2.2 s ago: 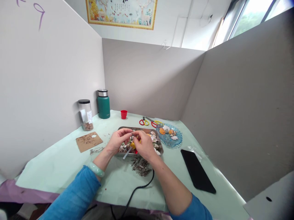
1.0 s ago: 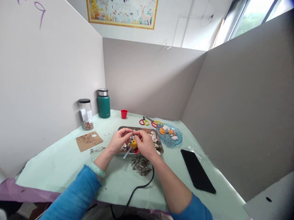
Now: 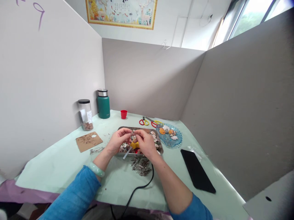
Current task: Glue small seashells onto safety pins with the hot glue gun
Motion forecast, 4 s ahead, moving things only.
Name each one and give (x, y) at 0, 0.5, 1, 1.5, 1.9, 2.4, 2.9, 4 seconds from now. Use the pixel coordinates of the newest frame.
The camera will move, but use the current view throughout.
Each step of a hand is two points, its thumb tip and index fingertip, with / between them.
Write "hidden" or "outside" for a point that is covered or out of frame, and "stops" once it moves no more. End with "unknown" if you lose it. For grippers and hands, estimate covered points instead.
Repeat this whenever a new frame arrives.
yellow hot glue gun: (135, 145) (135, 145) (135, 145) (135, 145) (135, 145) (135, 145) (135, 145) (145, 129)
metal pin with small white seashell: (133, 132) (133, 132) (137, 129) (137, 129) (136, 129) (136, 129) (134, 129) (127, 127)
left hand: (132, 134)/(131, 133) (131, 133)/(130, 132) (134, 132)/(134, 130) (134, 132)/(134, 130) (133, 131)/(133, 131) (133, 132)/(133, 131) (131, 130)/(130, 129) (124, 127)/(123, 126)
right hand: (137, 135)/(133, 133) (140, 133)/(138, 132) (135, 134)/(133, 134) (137, 133)/(135, 133) (136, 134)/(134, 135) (136, 135)/(134, 135) (145, 132)/(147, 132) (145, 132)/(147, 135)

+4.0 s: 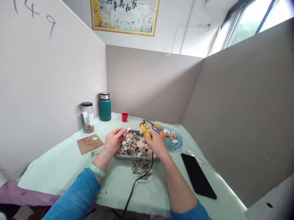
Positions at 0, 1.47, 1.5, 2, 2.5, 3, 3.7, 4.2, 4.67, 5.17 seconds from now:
right hand: (145, 135)/(148, 138) (138, 140)/(144, 151) (138, 140)/(144, 151) (138, 141)/(143, 150) (138, 141)/(140, 147) (138, 141)/(142, 148) (138, 141)/(142, 148) (138, 140)/(143, 149) (138, 141)/(141, 148) (138, 140)/(139, 146)

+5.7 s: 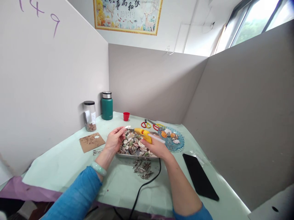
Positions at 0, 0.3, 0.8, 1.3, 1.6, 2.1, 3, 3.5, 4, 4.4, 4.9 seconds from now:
yellow hot glue gun: (144, 134) (141, 145) stops
metal pin with small white seashell: (128, 127) (129, 128) (131, 129) (133, 130) (133, 130) (135, 131) stops
left hand: (126, 129)/(125, 128) (127, 130)/(126, 129) (129, 130)/(128, 130) (130, 131)/(129, 131) (130, 131)/(130, 131) (132, 133)/(131, 132) stops
right hand: (141, 141)/(144, 140) (143, 145)/(146, 137) (141, 138)/(141, 137) (141, 137)/(141, 135) (141, 137)/(140, 132) (139, 137)/(137, 136) (138, 137)/(137, 139) (138, 137)/(136, 139) (137, 138)/(136, 139) (144, 133)/(143, 135) (144, 133)/(141, 133)

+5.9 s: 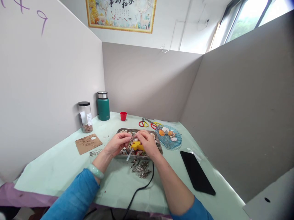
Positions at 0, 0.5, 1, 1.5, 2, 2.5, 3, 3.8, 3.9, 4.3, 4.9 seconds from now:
right hand: (138, 134)/(135, 138) (135, 139)/(135, 143) (137, 135)/(136, 137) (135, 139)/(135, 138) (136, 139)/(136, 138) stops

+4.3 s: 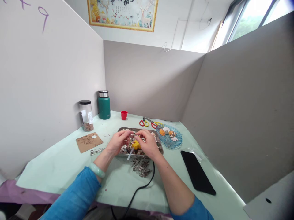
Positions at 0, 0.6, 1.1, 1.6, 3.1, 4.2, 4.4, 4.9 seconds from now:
metal pin with small white seashell: (134, 134) (135, 134) (136, 134) (135, 135) (142, 136) (168, 131) (169, 132) hidden
left hand: (131, 131)/(134, 134) (132, 134)/(133, 134) (131, 133)/(131, 134) (132, 134)/(132, 134) (134, 135)/(134, 136) (135, 137)/(135, 137) stops
right hand: (137, 137)/(136, 137) (137, 136)/(136, 136) (139, 134)/(137, 137) (138, 136)/(136, 137) (144, 136)/(143, 139) (170, 133)/(170, 134) (172, 130)/(172, 131) (189, 164)/(198, 160)

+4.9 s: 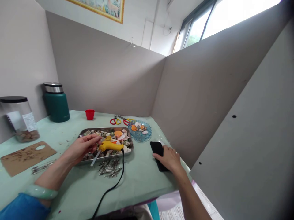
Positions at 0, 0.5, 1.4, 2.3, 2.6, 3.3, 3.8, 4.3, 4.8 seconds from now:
left hand: (101, 138)/(101, 139) (101, 138)/(101, 138) (100, 139)/(100, 138) (100, 140)/(95, 141) stops
right hand: (155, 152)/(163, 148) (155, 156)/(164, 148) (173, 164)/(171, 149) (185, 169)/(184, 162) (179, 170)/(178, 163) (177, 170)/(175, 161) (154, 174)/(150, 166) (148, 173)/(144, 167) (147, 173)/(143, 167)

